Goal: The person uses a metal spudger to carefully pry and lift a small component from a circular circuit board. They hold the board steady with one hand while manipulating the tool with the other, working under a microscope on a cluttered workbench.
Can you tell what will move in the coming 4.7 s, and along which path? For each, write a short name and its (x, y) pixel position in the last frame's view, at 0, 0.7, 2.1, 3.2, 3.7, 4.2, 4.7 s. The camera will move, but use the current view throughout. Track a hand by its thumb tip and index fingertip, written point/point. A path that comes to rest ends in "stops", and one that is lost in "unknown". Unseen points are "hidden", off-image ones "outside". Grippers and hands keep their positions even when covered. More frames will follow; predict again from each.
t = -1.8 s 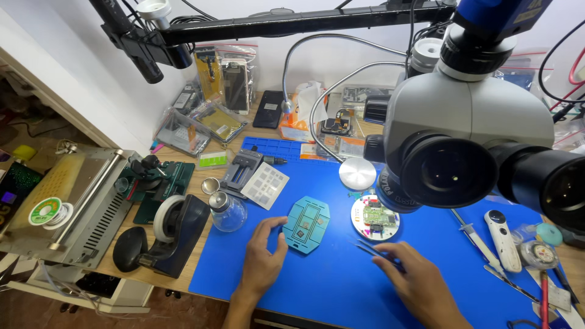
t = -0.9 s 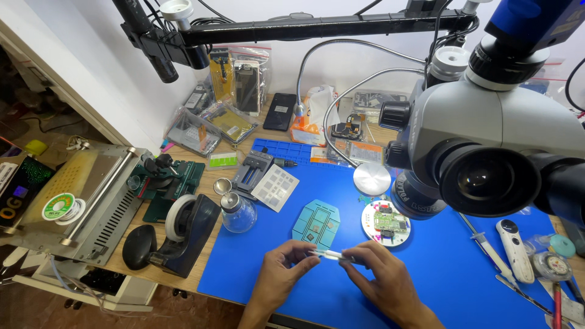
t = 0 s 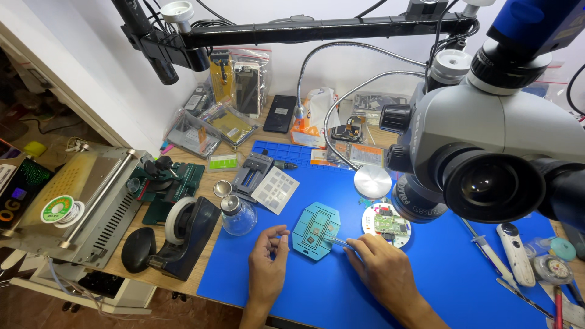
metal tweezers: (342, 243) (337, 241) (410, 272) (492, 257) (449, 275) (446, 277) (444, 279)
tiny square chip: (316, 230) (315, 230) (378, 259) (390, 261) (389, 259) stops
left hand: (285, 237)/(287, 227) (285, 238)/(288, 228) (377, 268)/(374, 256) (390, 268)/(389, 258) (388, 267)/(386, 255) stops
right hand: (346, 248)/(350, 242) (345, 248)/(348, 245) (430, 284)/(421, 271) (539, 287)/(460, 245) (436, 267)/(421, 259) (432, 270)/(420, 263) (429, 271)/(420, 264)

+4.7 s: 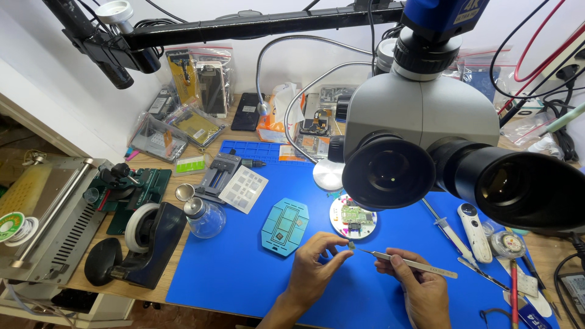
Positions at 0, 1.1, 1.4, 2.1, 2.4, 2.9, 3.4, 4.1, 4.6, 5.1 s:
metal tweezers: (409, 263) (412, 265) (418, 264) (428, 241) (427, 241) (430, 228) (424, 224) (423, 240) (396, 261) (396, 264)
tiny square chip: (351, 245) (352, 245) (358, 241) (373, 217) (372, 217) (373, 219) (371, 218) (369, 222) stops
left hand: (352, 253)/(348, 243) (354, 253)/(349, 243) (353, 255)/(347, 236) (355, 260)/(335, 208) (356, 247)/(338, 192) (365, 245)/(341, 191) (370, 244)/(337, 192) (359, 249)/(337, 197) stops
right hand: (395, 257)/(387, 251) (395, 257)/(388, 251) (401, 255)/(394, 249) (413, 232)/(407, 226) (410, 231)/(405, 226) (421, 225)/(408, 220) (416, 222)/(404, 217) (403, 237)/(397, 228) (395, 265)/(380, 251) (395, 267)/(380, 251)

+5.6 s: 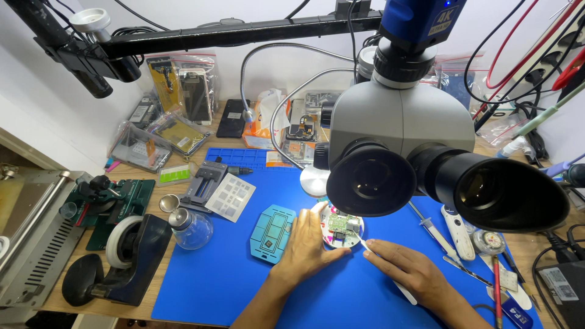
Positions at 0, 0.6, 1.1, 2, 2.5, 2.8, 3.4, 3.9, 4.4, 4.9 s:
metal tweezers: (383, 265) (383, 265) (383, 264) (382, 264) (383, 264) (386, 261) (418, 218) (395, 222) stops
left hand: (348, 252)/(325, 202) (349, 253)/(327, 205) (349, 253)/(330, 209) (346, 252)/(342, 224) (347, 251)/(345, 230) (347, 252)/(346, 231) (347, 253)/(343, 231) (346, 254)/(335, 217) (346, 253)/(335, 215) (347, 253)/(341, 232)
right hand: (381, 268)/(366, 254) (382, 267)/(366, 254) (382, 268)/(366, 253) (382, 268)/(366, 253) (382, 268)/(366, 253) (383, 267)/(369, 250) (397, 217)/(397, 209) (378, 221)/(374, 224) stops

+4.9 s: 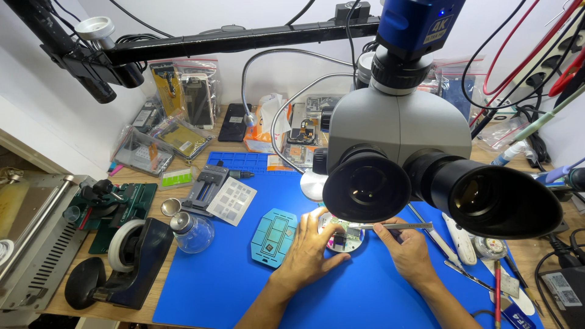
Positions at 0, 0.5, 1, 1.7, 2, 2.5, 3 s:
left hand: (347, 257)/(341, 236) (348, 258)/(344, 235) (349, 259)/(344, 233) (348, 258)/(340, 229) (348, 258)/(344, 231) (349, 258)/(346, 230) (348, 258)/(338, 223)

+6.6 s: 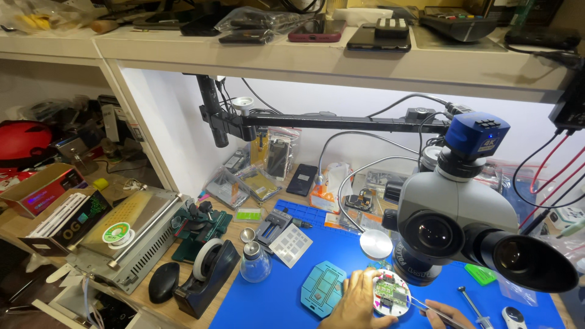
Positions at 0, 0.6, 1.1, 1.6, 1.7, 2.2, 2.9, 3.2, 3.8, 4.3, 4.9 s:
metal tweezers: (437, 313) (457, 325) outside (454, 327) (454, 328) (453, 327) (452, 327) (452, 326) (452, 326) (454, 323) (456, 323)

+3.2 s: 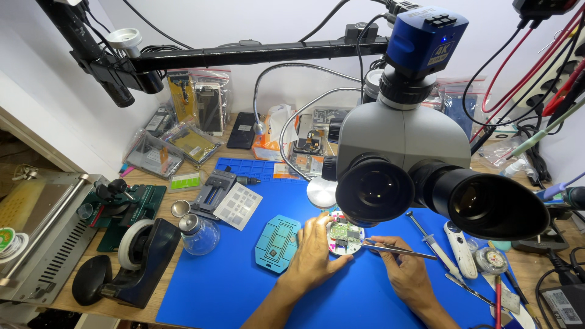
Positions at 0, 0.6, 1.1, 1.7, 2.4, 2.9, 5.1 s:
metal tweezers: (397, 250) (397, 250) (399, 247) (400, 247) (416, 243) (404, 250) (421, 255)
round white holder with green circuit board: (342, 234) (342, 234) (342, 235) (342, 234) (345, 237) (348, 249) (343, 240)
left hand: (351, 259)/(332, 216) (350, 259)/(331, 217) (350, 260)/(334, 219) (353, 261)/(331, 221) (364, 264)/(327, 217) (347, 279)/(342, 230) (348, 266)/(332, 218)
right hand: (378, 246)/(370, 240) (379, 246)/(369, 240) (381, 243)/(374, 234) (381, 242)/(374, 232) (397, 234)/(391, 224) (389, 239)/(380, 227) (420, 258)/(418, 234)

